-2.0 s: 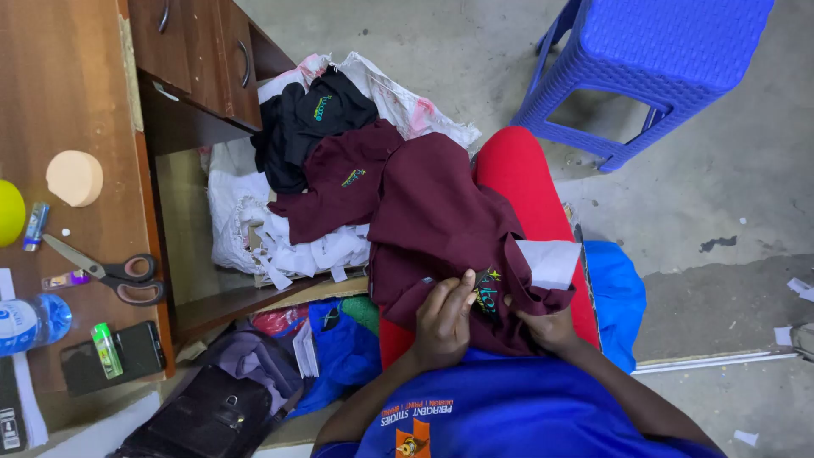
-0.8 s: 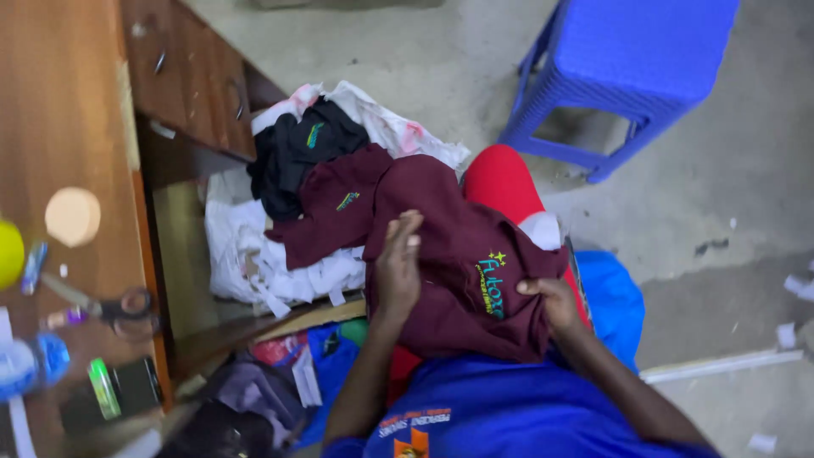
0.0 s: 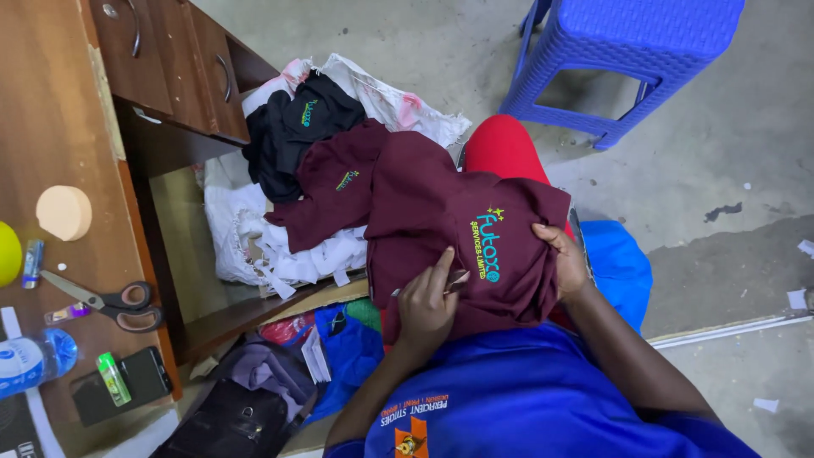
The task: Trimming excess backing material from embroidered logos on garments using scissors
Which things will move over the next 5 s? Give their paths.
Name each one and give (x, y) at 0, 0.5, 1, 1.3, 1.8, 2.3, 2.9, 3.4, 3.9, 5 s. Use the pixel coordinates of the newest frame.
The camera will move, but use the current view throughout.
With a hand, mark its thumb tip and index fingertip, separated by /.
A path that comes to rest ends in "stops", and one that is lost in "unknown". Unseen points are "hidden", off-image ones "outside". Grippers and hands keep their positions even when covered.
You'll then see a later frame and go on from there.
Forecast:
left hand: (461, 275)/(450, 247) (459, 280)/(465, 253) (457, 281)/(462, 253) (456, 281)/(461, 254) (456, 283)/(463, 255) (458, 283)/(463, 255) (455, 279)/(461, 257) (452, 282)/(460, 258) (454, 289)/(463, 263) (454, 288)/(467, 264)
right hand: (538, 225)/(518, 222) (541, 230)/(520, 230) (539, 234)/(519, 232) (542, 233)/(518, 230) (513, 267)/(500, 242) (518, 269)/(505, 246) (515, 274)/(503, 254) (520, 269)/(507, 255) (524, 277)/(512, 255) (522, 278)/(507, 255)

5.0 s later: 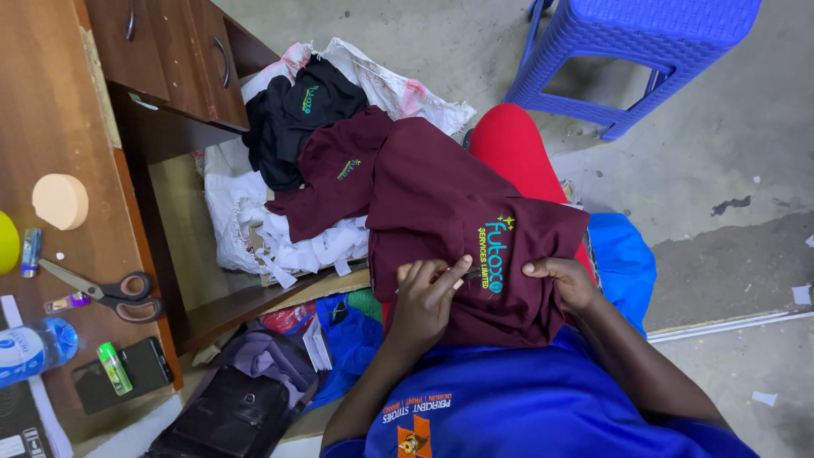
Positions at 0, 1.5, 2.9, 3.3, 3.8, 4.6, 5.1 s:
maroon embroidered polo shirt: (460, 232) (489, 254) (474, 257) (473, 236) (420, 188) (442, 204) (561, 196)
maroon embroidered polo shirt: (332, 177) (332, 177) (332, 177) (332, 177) (323, 151) (299, 126) (422, 214)
left hand: (457, 283)/(471, 258) (436, 280)/(447, 274) (475, 249)/(476, 227) (466, 277)/(487, 251) (335, 170)/(332, 175) (360, 160)/(346, 139) (562, 321)/(561, 309)
right hand: (526, 272)/(512, 249) (615, 254)/(598, 221) (566, 246)/(540, 214) (641, 230)/(643, 228) (446, 175)/(447, 155) (457, 163)/(442, 160) (520, 216)/(521, 212)

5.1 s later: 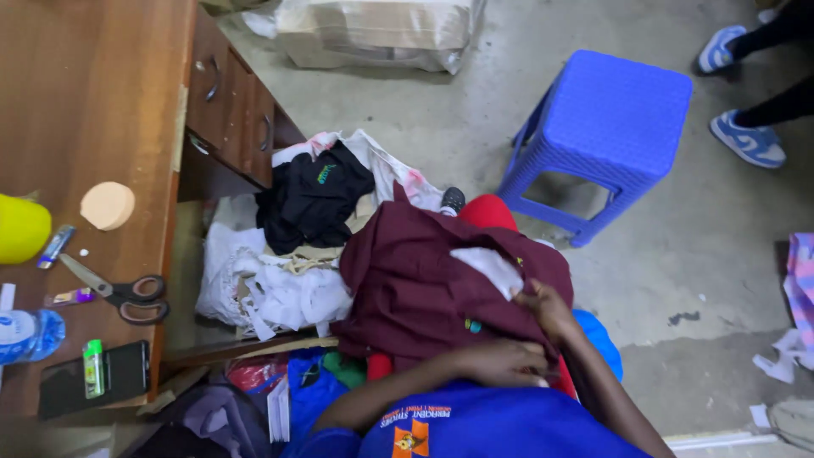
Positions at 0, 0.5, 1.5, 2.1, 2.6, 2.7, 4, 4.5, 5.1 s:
maroon embroidered polo shirt: (426, 280) (423, 280) (449, 277) (444, 268) (432, 274) (432, 272) (450, 268) stops
small thread snips: hidden hidden (481, 341) (460, 289) (464, 286) (468, 296) (480, 309) (479, 299) (478, 298)
left hand: (545, 385)/(544, 378) (522, 374)/(512, 377) (490, 341)/(511, 320) (476, 303)/(472, 277) (471, 293)/(466, 272) (472, 298)/(471, 278) (486, 328)/(490, 302) (483, 309)/(476, 287) (481, 305)/(472, 284)
right hand: (510, 292)/(511, 289) (482, 303)/(483, 292) (525, 249)/(515, 241) (491, 339)/(485, 295) (519, 280)/(482, 300) (480, 313)/(481, 309) (506, 290)/(501, 280) stops

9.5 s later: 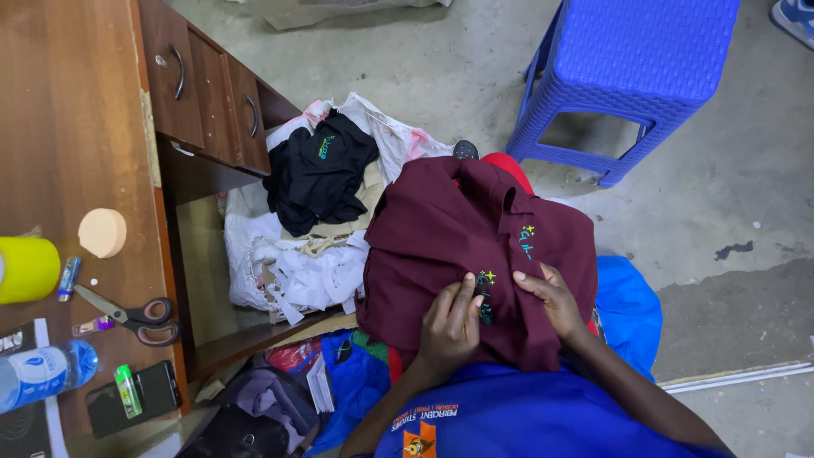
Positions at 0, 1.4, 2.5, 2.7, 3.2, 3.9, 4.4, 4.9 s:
small thread snips: (480, 288) (476, 289) (452, 280) (450, 282) (452, 293) (455, 291) (454, 287) (462, 285)
left hand: (480, 298)/(473, 276) (476, 297)/(469, 275) (463, 287)/(464, 266) (463, 288)/(464, 266) (468, 297)/(465, 277) (466, 296)/(464, 276) (464, 293)/(461, 271) (463, 289)/(464, 277)
right hand: (519, 278)/(511, 265) (518, 276)/(511, 265) (524, 297)/(504, 283) (524, 299)/(503, 281) (523, 295)/(504, 280) (527, 284)/(509, 277) (518, 285)/(502, 283) (517, 282)/(504, 283)

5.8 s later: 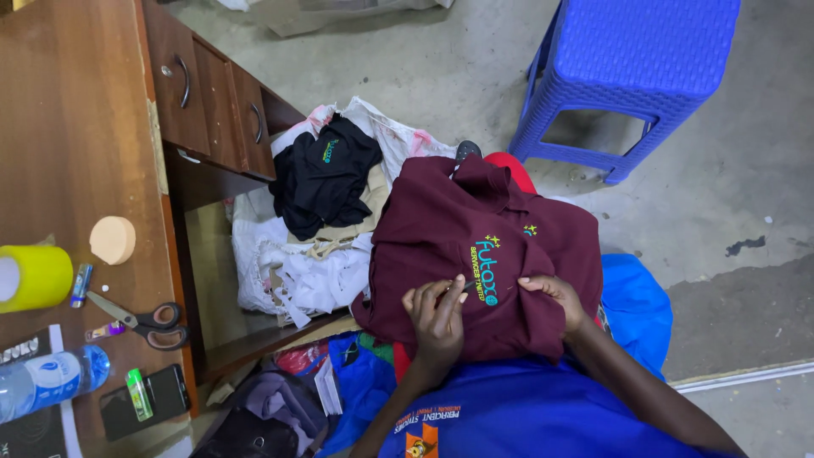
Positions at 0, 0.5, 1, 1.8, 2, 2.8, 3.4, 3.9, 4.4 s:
right hand: (531, 277)/(527, 278) (527, 281)/(522, 279) (530, 280)/(526, 280) (535, 281)/(530, 280) (531, 284)/(524, 283) (521, 289)/(516, 282) (531, 290)/(525, 284) (536, 294)/(530, 284) (541, 297)/(534, 287)

